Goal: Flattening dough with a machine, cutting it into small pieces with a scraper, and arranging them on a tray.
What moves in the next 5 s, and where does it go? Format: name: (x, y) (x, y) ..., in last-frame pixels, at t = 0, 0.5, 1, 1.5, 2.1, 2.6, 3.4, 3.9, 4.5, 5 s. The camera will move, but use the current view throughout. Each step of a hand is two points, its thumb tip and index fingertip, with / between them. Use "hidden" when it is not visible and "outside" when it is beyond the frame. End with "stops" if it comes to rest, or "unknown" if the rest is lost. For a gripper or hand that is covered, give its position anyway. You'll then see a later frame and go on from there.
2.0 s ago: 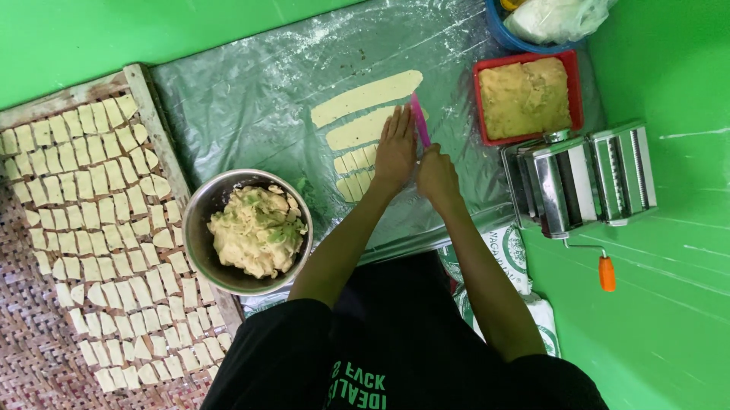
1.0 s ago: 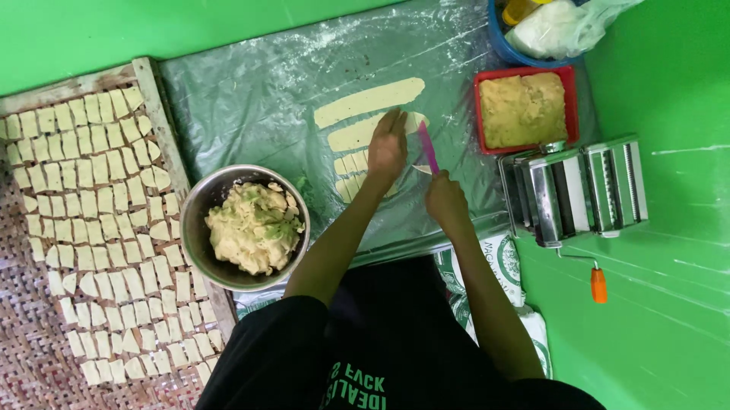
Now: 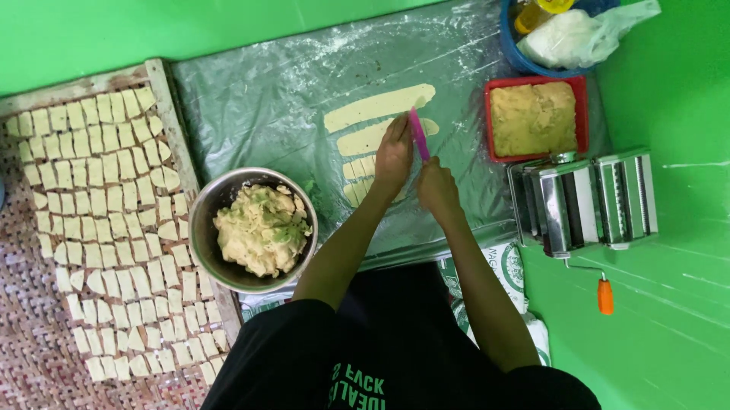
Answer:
pink plastic knife scraper: (420, 138) (419, 136) (416, 143) (414, 144) (419, 160) (419, 151) (416, 145) (412, 142) (406, 145) (397, 140)
left hand: (411, 135)/(412, 120) (411, 136)/(412, 120) (408, 137)/(407, 120) (406, 137)/(406, 122) (395, 132)/(394, 115) stops
right hand: (428, 164)/(427, 173) (425, 161)/(423, 172) (422, 169)/(421, 179) (421, 171)/(421, 177) (429, 185)/(430, 190) (426, 177)/(425, 185) (423, 171)/(425, 180) (420, 168)/(417, 179) (413, 170)/(413, 180) (398, 174)/(402, 176)

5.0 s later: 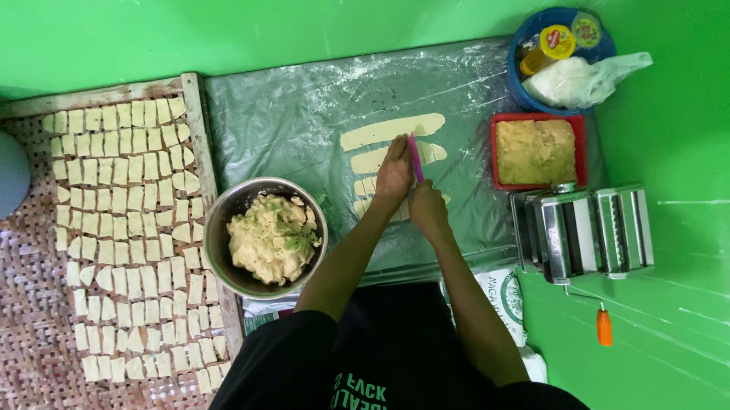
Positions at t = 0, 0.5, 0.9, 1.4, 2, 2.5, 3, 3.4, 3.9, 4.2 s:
pink plastic knife scraper: (416, 161) (418, 165) (426, 176) (448, 192) (434, 162) (423, 158) (424, 162) (429, 171) (437, 180) (448, 173)
right hand: (416, 192)/(419, 195) (421, 194)/(423, 198) (433, 202)/(435, 209) (455, 216)/(456, 226) (444, 186)/(443, 194) (429, 184)/(430, 194) (425, 194)/(427, 201) (436, 203)/(437, 211) (447, 208)/(450, 215) (454, 194)/(450, 210)

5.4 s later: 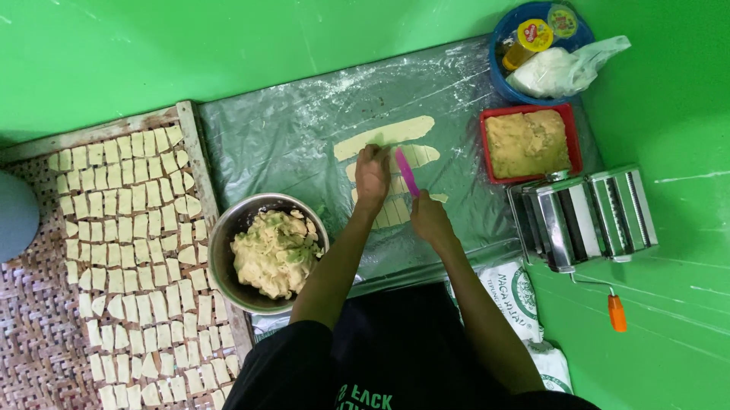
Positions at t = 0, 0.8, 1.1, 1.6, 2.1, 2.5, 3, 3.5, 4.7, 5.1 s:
pink plastic knife scraper: (407, 174) (405, 165) (404, 168) (414, 188) (412, 176) (399, 171) (400, 173) (407, 193) (388, 178) (389, 181)
left hand: (388, 157)/(389, 153) (392, 163)/(392, 151) (391, 165)/(390, 153) (391, 169)/(390, 154) (391, 171)/(387, 156) (393, 171)/(389, 157) (392, 173)/(388, 158) (391, 175)/(387, 159) (378, 174)/(380, 161) (382, 174)/(378, 160)
right hand: (416, 199)/(416, 206) (412, 195)/(413, 196) (409, 199)/(414, 199) (422, 215)/(427, 220) (414, 201)/(416, 210) (405, 199)/(408, 204) (409, 197)/(409, 205) (414, 220)/(418, 227) (392, 205)/(396, 210) (392, 211)/(397, 214)

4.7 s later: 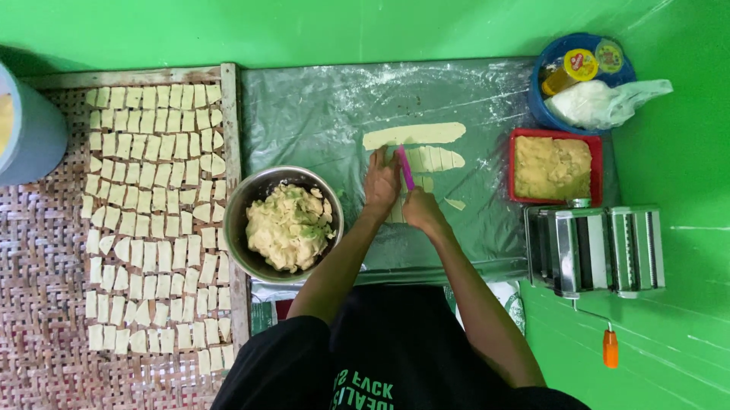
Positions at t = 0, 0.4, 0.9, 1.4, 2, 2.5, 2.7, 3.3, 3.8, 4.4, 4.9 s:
pink plastic knife scraper: (406, 170) (407, 173) (416, 189) (413, 173) (403, 174) (399, 176) (401, 185) (408, 185) (388, 173) (393, 191) (437, 202)
left hand: (397, 164)/(400, 152) (400, 166)/(397, 151) (394, 163)/(394, 150) (392, 166)/(394, 153) (393, 167)/(395, 154) (391, 167)/(393, 152) (391, 166)/(393, 151) (377, 172)/(378, 157) (379, 173)/(380, 163) (375, 171)/(376, 159) (377, 166)/(375, 164)
right hand: (408, 197)/(411, 203) (408, 203)/(412, 207) (421, 217)/(425, 221) (410, 201)/(412, 211) (402, 198)/(404, 206) (399, 208)/(406, 209) (403, 214)/(407, 217) (407, 208)/(410, 221) (388, 198)/(391, 208) (394, 223)/(397, 233) (438, 232)/(436, 244)

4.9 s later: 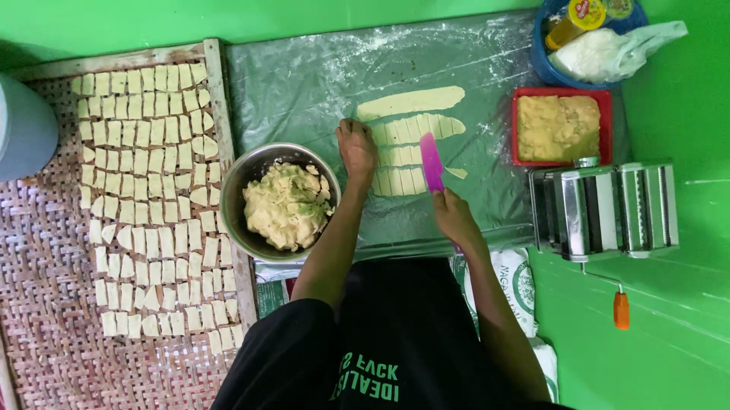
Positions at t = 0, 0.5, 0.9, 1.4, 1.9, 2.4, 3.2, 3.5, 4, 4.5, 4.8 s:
pink plastic knife scraper: (432, 165) (422, 167) (420, 171) (446, 163) (481, 152) (483, 126) (480, 114) (473, 115) (470, 120) (464, 113) (461, 105)
small dough scrap: (457, 172) (457, 172) (457, 172) (457, 172) (457, 172) (457, 172) (463, 154) hidden hidden hidden hidden
left hand: (368, 132)/(365, 130) (376, 131)/(373, 129) (368, 131)/(367, 128) (369, 131)/(369, 126) (365, 130)/(371, 119) (398, 128)/(407, 120) (461, 156)/(463, 151) (411, 168)/(418, 153) (355, 197)/(350, 182) (442, 126)/(444, 102) (443, 118)/(445, 95)
right hand: (434, 196)/(433, 208) (428, 196)/(426, 208) (426, 200)/(424, 213) (438, 191)/(438, 205) (477, 180)/(470, 192) (482, 154)/(482, 164) (482, 142)/(484, 150) (476, 144)/(479, 152) (473, 149)/(475, 159) (474, 136)/(473, 144) (470, 135)/(470, 134)

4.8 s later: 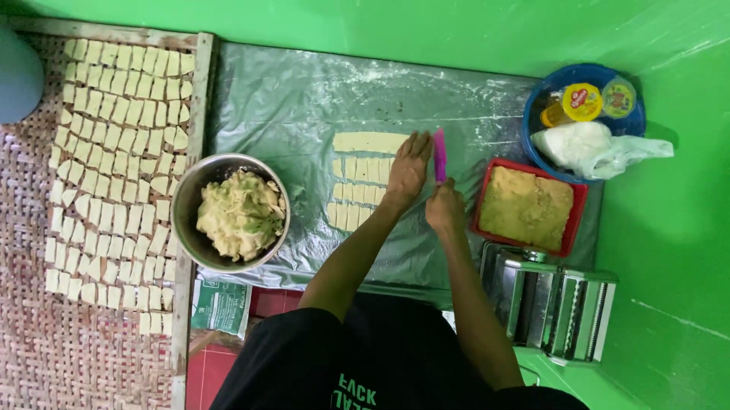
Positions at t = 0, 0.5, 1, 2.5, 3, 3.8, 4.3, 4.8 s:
pink plastic knife scraper: (440, 157) (450, 149) (450, 148) (437, 155) (442, 137) (440, 153) (445, 160) (430, 138)
left hand: (422, 163)/(432, 140) (440, 164)/(449, 136) (442, 166)/(447, 136) (426, 159)/(433, 134) (429, 148)/(436, 123) (431, 147)/(436, 124) (415, 149)/(422, 123) (423, 148)/(428, 123)
right hand: (438, 189)/(442, 187) (444, 180)/(446, 180) (445, 180)/(446, 180) (432, 185)/(431, 188) (431, 170)/(437, 173) (433, 187)/(437, 190) (437, 191)/(438, 198) (424, 163)/(426, 166)

